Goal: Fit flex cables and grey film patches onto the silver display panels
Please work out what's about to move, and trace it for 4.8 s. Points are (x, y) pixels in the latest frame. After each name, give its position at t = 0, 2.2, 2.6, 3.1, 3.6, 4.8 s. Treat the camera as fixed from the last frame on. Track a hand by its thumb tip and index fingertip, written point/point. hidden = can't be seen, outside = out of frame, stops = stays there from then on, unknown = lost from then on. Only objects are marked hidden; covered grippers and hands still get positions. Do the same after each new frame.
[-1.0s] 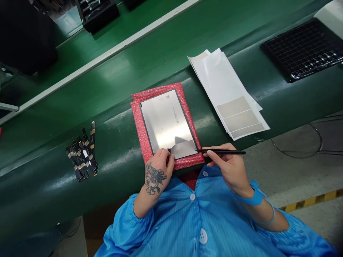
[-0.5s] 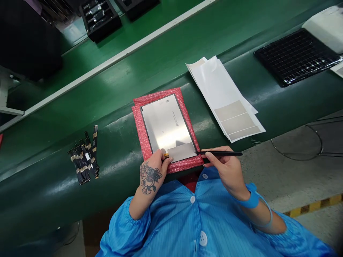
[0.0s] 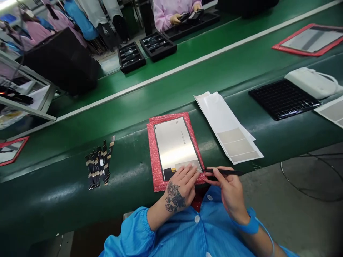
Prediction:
black tweezers: (222, 171) (229, 170) (180, 168) (181, 159) (177, 161) (177, 162)
grey film patch: (188, 166) (181, 171) stops
black flex cable: hidden (73, 172) (170, 150) (176, 148) stops
left hand: (192, 186)/(201, 173) (87, 176)/(87, 180) (166, 174)/(166, 171) (171, 176)/(174, 169) (168, 181)/(174, 173) (172, 182)/(175, 173)
right hand: (213, 168)/(213, 168) (213, 164)/(208, 164) (169, 176)/(173, 176) (177, 160)/(178, 165) (174, 163)/(178, 168) (175, 164)/(178, 168)

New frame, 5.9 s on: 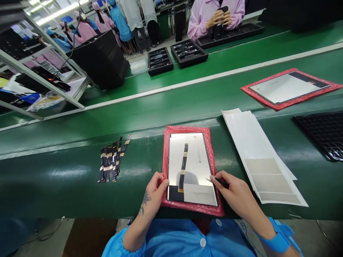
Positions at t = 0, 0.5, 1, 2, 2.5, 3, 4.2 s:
black tweezers: (221, 182) (251, 184) outside (322, 175) (312, 189) outside (251, 206)
silver display panel on red bubble wrap: (190, 168) (147, 126) (139, 123) (124, 117) stops
grey film patch: (200, 194) (125, 131) (120, 128) (111, 122) stops
black flex cable: (184, 166) (142, 123) (136, 120) (122, 115) stops
grey film patch: (264, 165) (264, 165) (264, 165) (264, 165) (266, 169) (285, 191) (203, 188)
left hand: (168, 178)/(165, 184) (136, 112)/(130, 107) unknown
right hand: (210, 176)/(214, 185) (232, 185)/(225, 193) (336, 175)/(323, 176) (312, 169)/(310, 172) (296, 180)/(288, 174) outside (235, 199)/(236, 196)

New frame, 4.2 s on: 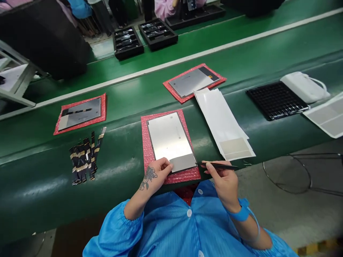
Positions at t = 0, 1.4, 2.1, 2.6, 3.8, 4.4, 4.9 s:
black tweezers: (219, 166) (219, 167) (219, 167) (219, 167) hidden hidden (183, 171)
grey film patch: (183, 163) (185, 161) (186, 161) (184, 162) (182, 163) (174, 165) (174, 165)
left hand: (173, 164)/(168, 171) (174, 165)/(172, 172) (173, 166)/(172, 172) (170, 166)/(166, 171) (183, 189)/(180, 168) (95, 165)/(90, 168) (115, 170)/(117, 178)
right hand: (206, 163)/(208, 162) (206, 164)/(206, 162) (206, 164)/(207, 162) (207, 164)/(209, 162) (196, 176)/(195, 159) unknown

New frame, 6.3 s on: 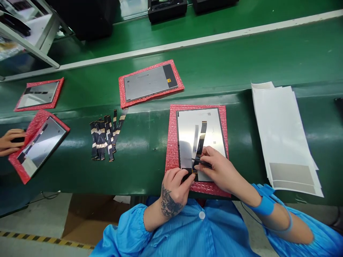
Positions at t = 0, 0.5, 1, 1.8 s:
black tweezers: (203, 163) (202, 163) (201, 163) (241, 154)
left hand: (189, 180)/(195, 174) (189, 179)/(195, 175) (189, 179)/(195, 175) (187, 183)/(190, 169)
right hand: (196, 165)/(202, 171) (196, 164)/(200, 170) (197, 165)/(199, 170) (226, 155)/(228, 151)

